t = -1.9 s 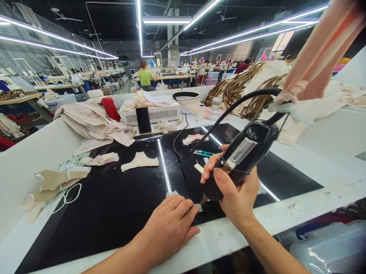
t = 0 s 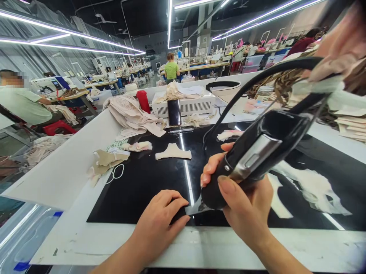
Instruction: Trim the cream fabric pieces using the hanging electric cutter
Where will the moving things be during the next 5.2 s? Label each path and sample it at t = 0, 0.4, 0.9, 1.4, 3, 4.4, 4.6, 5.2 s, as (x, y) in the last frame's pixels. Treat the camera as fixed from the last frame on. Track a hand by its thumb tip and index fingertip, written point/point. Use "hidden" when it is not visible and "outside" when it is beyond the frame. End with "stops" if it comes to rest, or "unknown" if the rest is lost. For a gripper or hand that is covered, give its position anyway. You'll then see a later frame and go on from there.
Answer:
black electric cutter: (254, 158) (243, 155) (226, 156) (238, 157) (262, 160) (249, 156) (252, 150) (251, 145)
sheer fabric piece: (192, 208) (190, 210) (192, 210) (189, 210) (199, 201) (210, 203) stops
left hand: (184, 214)/(188, 205) (187, 222)/(191, 212) (185, 222)/(191, 214) (178, 214)/(184, 211) (178, 210)/(187, 205) (199, 225)/(214, 190) (199, 226)/(215, 191) (201, 229)/(214, 191)
right hand: (220, 175)/(225, 153) (207, 175)/(217, 151) (197, 175)/(205, 153) (202, 175)/(211, 154) (226, 171)/(235, 165) (227, 161)/(235, 145) (230, 160)/(238, 142) (221, 156)/(231, 142)

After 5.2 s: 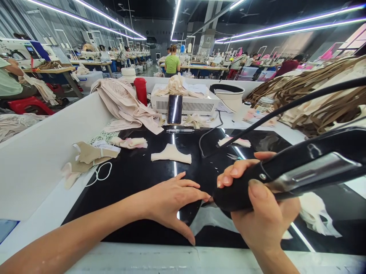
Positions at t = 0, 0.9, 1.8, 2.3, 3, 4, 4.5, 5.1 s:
black electric cutter: (295, 169) (309, 196) (332, 195) (335, 195) (306, 192) (355, 192) (341, 181) (317, 176)
sheer fabric piece: (209, 218) (198, 218) (206, 216) (205, 215) (200, 224) (199, 206) stops
left hand: (198, 248)/(214, 204) (196, 246)/(213, 203) (197, 244)/(214, 202) (194, 242)/(204, 220) (193, 241)/(208, 216) (176, 178)/(184, 186) (191, 198)/(199, 197) (200, 247)/(213, 211)
right hand: (249, 176)/(258, 157) (256, 214)/(252, 177) (272, 206)/(274, 173) (271, 203)/(275, 173) (249, 200)/(257, 172) (295, 193)/(299, 168) (280, 185)/(283, 160) (261, 187)/(270, 164)

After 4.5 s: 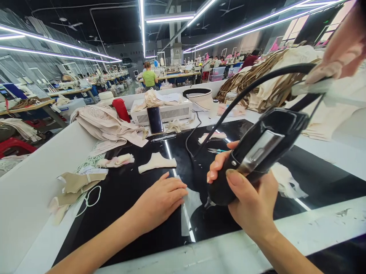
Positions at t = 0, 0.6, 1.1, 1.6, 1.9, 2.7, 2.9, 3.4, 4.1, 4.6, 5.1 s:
black electric cutter: (259, 154) (247, 154) (246, 163) (245, 174) (244, 174) (282, 156) (281, 150) (260, 163) (265, 165) (263, 173) (261, 184)
sheer fabric piece: (189, 204) (189, 205) (188, 211) (187, 215) (187, 215) (202, 206) (205, 208) (199, 210) (200, 215) (198, 217) (196, 221)
left hand: (182, 200)/(190, 197) (196, 245)/(203, 207) (195, 246)/(202, 209) (195, 247)/(205, 207) (195, 249)/(207, 206) (190, 218)/(194, 217) (194, 223)/(201, 223) (193, 229)/(202, 223) (191, 245)/(206, 226) (190, 244)/(206, 226) (190, 242)/(206, 225)
right hand: (224, 168)/(229, 147) (214, 173)/(221, 153) (211, 181)/(217, 157) (210, 194)/(212, 167) (208, 193)/(211, 169) (238, 170)/(246, 152) (238, 163)/(247, 146) (221, 180)/(227, 159) (226, 179)/(233, 159) (224, 198)/(227, 168) (218, 209)/(221, 173)

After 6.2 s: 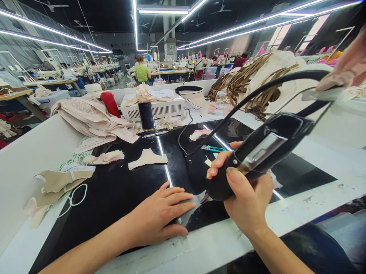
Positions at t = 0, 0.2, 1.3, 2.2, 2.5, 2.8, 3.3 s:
black electric cutter: (260, 155) (260, 155) (262, 149) (231, 120) stops
sheer fabric piece: (193, 207) (192, 207) (186, 206) (162, 181) (153, 157) (148, 157) (148, 159)
right hand: (224, 164)/(232, 147) (223, 166)/(230, 149) (230, 159)/(238, 147) (172, 174)/(172, 180) (161, 157)/(158, 161) (156, 156)/(155, 158) (156, 156)/(154, 160)

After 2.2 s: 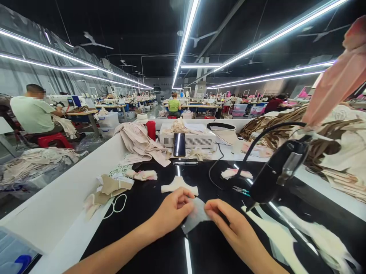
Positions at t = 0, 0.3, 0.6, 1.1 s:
sheer fabric piece: (196, 214) (186, 184) (180, 184) (178, 185)
left hand: (196, 206)/(193, 201) (182, 182)/(179, 174) (175, 180)/(177, 173) (172, 184)/(175, 177)
right hand: (209, 209)/(207, 217) (195, 187)/(191, 190) (188, 184)/(186, 186) (186, 184)/(184, 188)

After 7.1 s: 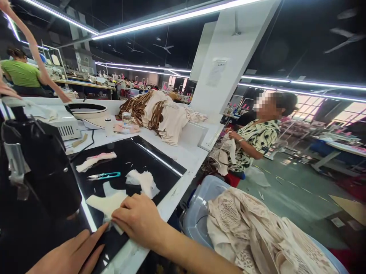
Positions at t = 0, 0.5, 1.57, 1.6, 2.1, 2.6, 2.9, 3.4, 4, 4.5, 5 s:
sheer fabric piece: (110, 204) (111, 205) (108, 216) (108, 216) (116, 186) (110, 177) (114, 172) (113, 236) outside outside outside
right hand: (111, 221)/(118, 220) (116, 217)/(119, 219) (119, 207)/(118, 213) (119, 205)/(119, 210) (125, 171)/(124, 172) (134, 162)/(134, 166) (136, 158)/(136, 160) (137, 187)/(131, 194) (131, 233)/(124, 248) (103, 268)/(102, 257) outside

